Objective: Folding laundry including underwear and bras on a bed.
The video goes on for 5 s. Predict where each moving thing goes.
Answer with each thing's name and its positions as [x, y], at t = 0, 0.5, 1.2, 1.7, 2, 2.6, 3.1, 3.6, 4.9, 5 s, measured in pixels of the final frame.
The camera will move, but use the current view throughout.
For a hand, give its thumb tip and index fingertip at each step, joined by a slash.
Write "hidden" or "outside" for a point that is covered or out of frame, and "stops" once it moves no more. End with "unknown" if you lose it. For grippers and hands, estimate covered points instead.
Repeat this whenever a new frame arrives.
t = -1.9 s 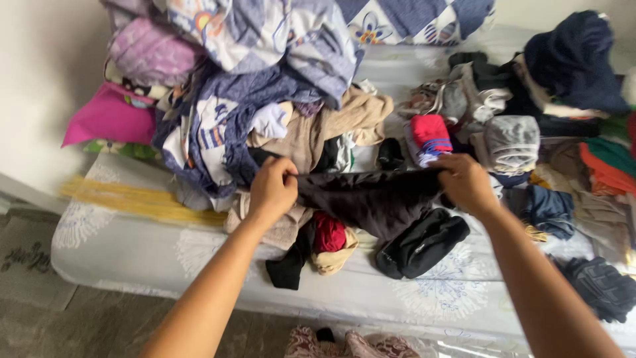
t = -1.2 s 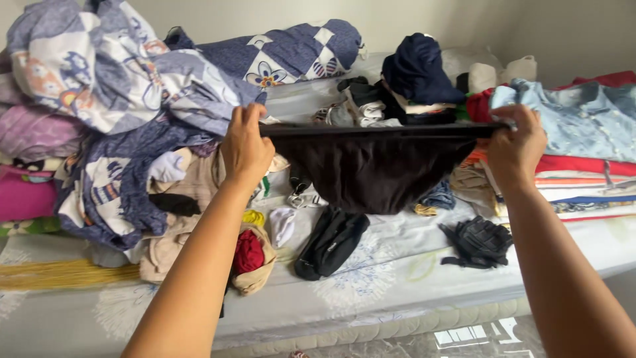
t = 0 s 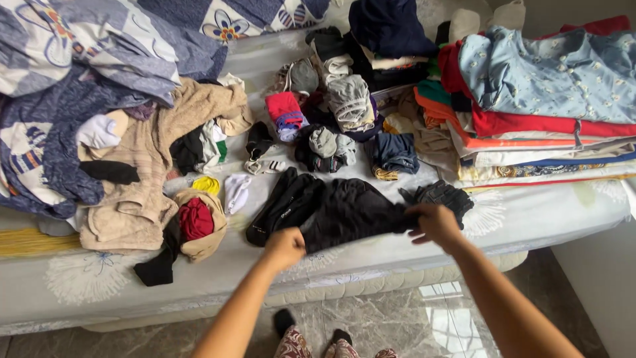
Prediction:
black underwear: [353, 214] [368, 184] [360, 213] [359, 217] [347, 216] [347, 218] [349, 221] [350, 216] [356, 215] [356, 205]
left hand: [304, 248]/[301, 243] [283, 176]/[281, 173] [309, 249]/[312, 245] [342, 227]/[338, 216] [344, 231]/[348, 211] [341, 189]/[337, 191] [340, 178]/[341, 170] [330, 213]/[323, 222] [302, 212]/[304, 215] [307, 191]/[308, 193]
right hand: [423, 223]/[406, 212] [455, 180]/[442, 168] [415, 252]/[409, 243] [335, 206]/[351, 203] [354, 193]/[352, 198] [354, 188]/[354, 184] [365, 182]/[367, 184] [372, 230]/[378, 227] [418, 215]/[416, 208] [412, 192]/[416, 185]

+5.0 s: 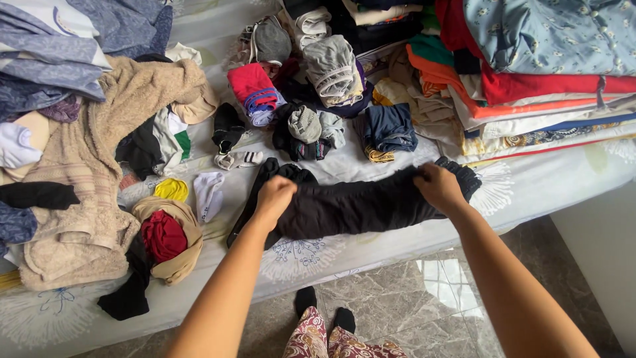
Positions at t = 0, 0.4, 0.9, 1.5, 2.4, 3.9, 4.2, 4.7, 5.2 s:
black underwear: [355, 207] [352, 196] [350, 197] [358, 202] [290, 192] [243, 86] stops
black sock: [139, 149] [139, 149] [139, 149] [139, 149] [139, 149] [147, 150] [140, 165] [146, 205] [182, 226]
left hand: [295, 191]/[297, 193] [341, 232]/[347, 197] [351, 196]/[340, 186] [335, 172]/[340, 167] [276, 147]/[277, 146] [128, 213]/[142, 211] [107, 224]/[121, 218] [161, 185]/[174, 186] [185, 207]/[186, 204]
right hand: [415, 181]/[418, 172] [376, 226]/[361, 188] [364, 204]/[361, 176] [387, 192]/[359, 183] [294, 179]/[290, 174] [160, 172]/[155, 160] [176, 169]/[172, 168] [219, 205]/[221, 201] [250, 218]/[240, 222]

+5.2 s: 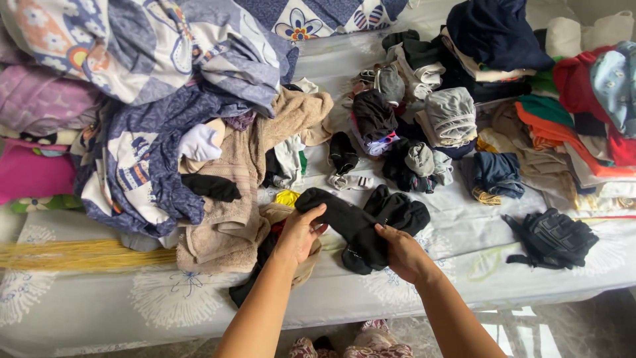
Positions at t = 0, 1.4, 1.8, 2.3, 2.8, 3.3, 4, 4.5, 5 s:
black sock: [344, 221] [398, 223] [395, 220] [396, 220] [376, 208] [336, 202] [357, 210] [424, 189] [431, 167]
black sock: [396, 221] [396, 221] [396, 221] [390, 223] [373, 211] [338, 201] [356, 210] [422, 192] [430, 169]
left hand: [323, 207]/[319, 205] [374, 270]/[368, 253] [380, 245]/[359, 242] [379, 252]/[367, 241] [350, 223]/[342, 225] [340, 216]/[338, 204] [337, 194]/[354, 194] [413, 199]/[414, 188] [424, 173]/[423, 168]
right hand: [379, 225]/[365, 228] [419, 207]/[419, 199] [411, 217]/[419, 210] [410, 213]/[411, 207] [403, 198]/[406, 183] [346, 243]/[337, 233] [375, 218]/[360, 212] [425, 203]/[423, 192] [428, 172]/[425, 167]

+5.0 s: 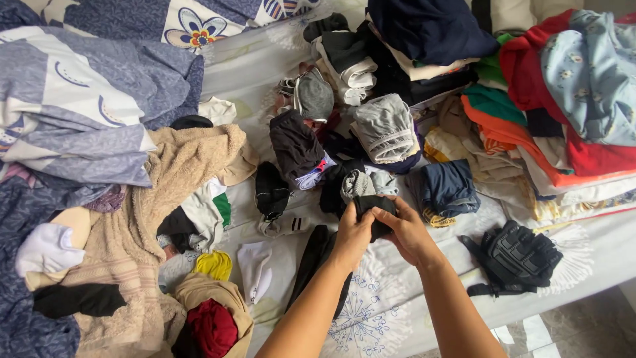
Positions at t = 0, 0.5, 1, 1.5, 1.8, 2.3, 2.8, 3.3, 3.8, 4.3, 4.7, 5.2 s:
black sock: [376, 213] [389, 185] stops
black sock: [376, 213] [389, 185] stops
black ankle sock: [79, 299] [79, 299] [79, 299] [79, 299] [79, 299] [79, 299] [79, 299] [90, 294] [254, 325] [338, 287] [353, 271] [367, 271]
left hand: [373, 210]/[373, 200] [346, 209]/[343, 199] [296, 258]/[299, 253] [279, 289]/[283, 285] [232, 283]/[235, 277] [198, 292]/[205, 285] [111, 304]/[94, 299] [144, 297]/[124, 291] outside [287, 327]/[285, 325] [307, 303]/[304, 286] [307, 263]/[306, 256]
right hand: [377, 210]/[375, 199] [383, 178]/[398, 175] [399, 184]/[410, 172] [359, 232]/[354, 226] [264, 245]/[258, 239] [201, 237]/[189, 217] [198, 224]/[197, 225] [179, 278]/[177, 277] [259, 275]/[251, 273] [374, 251]/[364, 253] [389, 254]/[401, 241] [339, 305]/[338, 291]

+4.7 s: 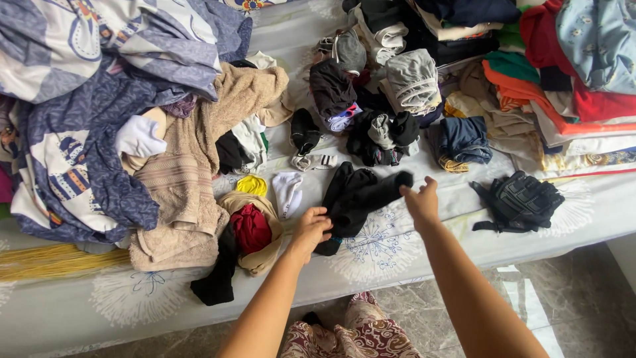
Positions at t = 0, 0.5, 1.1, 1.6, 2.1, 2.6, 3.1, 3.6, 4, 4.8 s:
black ankle sock: [370, 197] [381, 198] [394, 165] [316, 153] [317, 191] [307, 168] [322, 167] [358, 174] [384, 189] [405, 160]
black ankle sock: [336, 197] [336, 197] [331, 191] [300, 142] [308, 190] [303, 171] [320, 168] [358, 174] [384, 188] [405, 159]
left hand: [328, 221]/[326, 209] [328, 195]/[327, 191] [339, 170]/[334, 171] [312, 143]/[308, 132] [286, 165]/[294, 158] [296, 176]/[303, 172] [328, 182]/[325, 177] [337, 171]/[343, 171] [375, 172]/[379, 174] [326, 183]/[331, 183]
right hand: [402, 186]/[413, 178] [355, 227]/[354, 217] [397, 168]/[397, 170] [324, 163]/[316, 145] [335, 192]/[330, 187] [321, 180]/[331, 157] [333, 183]/[338, 161] [377, 175]/[370, 170] [401, 186]/[395, 184] [417, 160]/[425, 154]

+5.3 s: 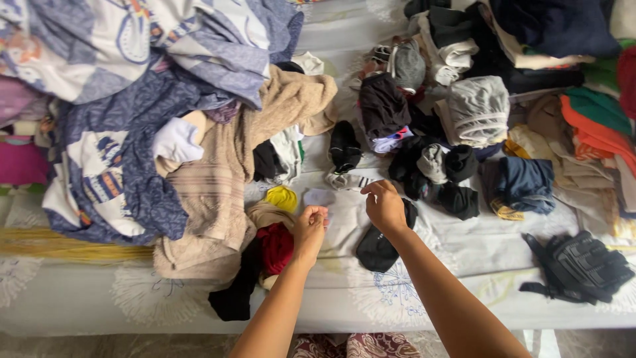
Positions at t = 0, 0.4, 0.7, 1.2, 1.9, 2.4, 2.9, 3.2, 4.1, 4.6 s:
white sock with black stripes: [349, 181] [341, 189] [377, 216] [388, 225] [405, 240] stops
white ankle sock: [318, 201] [318, 201] [316, 207] [350, 243] [352, 214] [374, 199] [384, 196] [384, 196] [384, 196] hidden
light gray sock: [288, 154] [288, 154] [288, 154] [288, 154] [281, 159] [338, 194] [372, 220] [384, 212] [406, 240] [406, 240]
beige underwear: [272, 221] [272, 221] [272, 221] [272, 221] [272, 221] [272, 221] [272, 221] [272, 221] [303, 264] [327, 245]
red underwear: [275, 248] [275, 248] [275, 248] [275, 248] [275, 248] [275, 248] [275, 248] [275, 248] [303, 230] [306, 286]
left hand: [321, 213]/[327, 212] [296, 216]/[298, 210] [324, 225]/[310, 205] [338, 219]/[342, 222] [283, 189]/[276, 179] [329, 190]/[330, 194] [369, 219]/[358, 218] [332, 225]/[326, 223] [283, 265]/[271, 247] [294, 213]/[300, 188]
right hand: [371, 194]/[364, 192] [361, 196]/[356, 188] [395, 227]/[396, 228] [357, 210]/[357, 204] [373, 201]/[376, 195] [400, 198]/[407, 188] [390, 215]/[387, 208] [426, 206]/[423, 202] [297, 226]/[301, 209] [338, 227]/[331, 210]

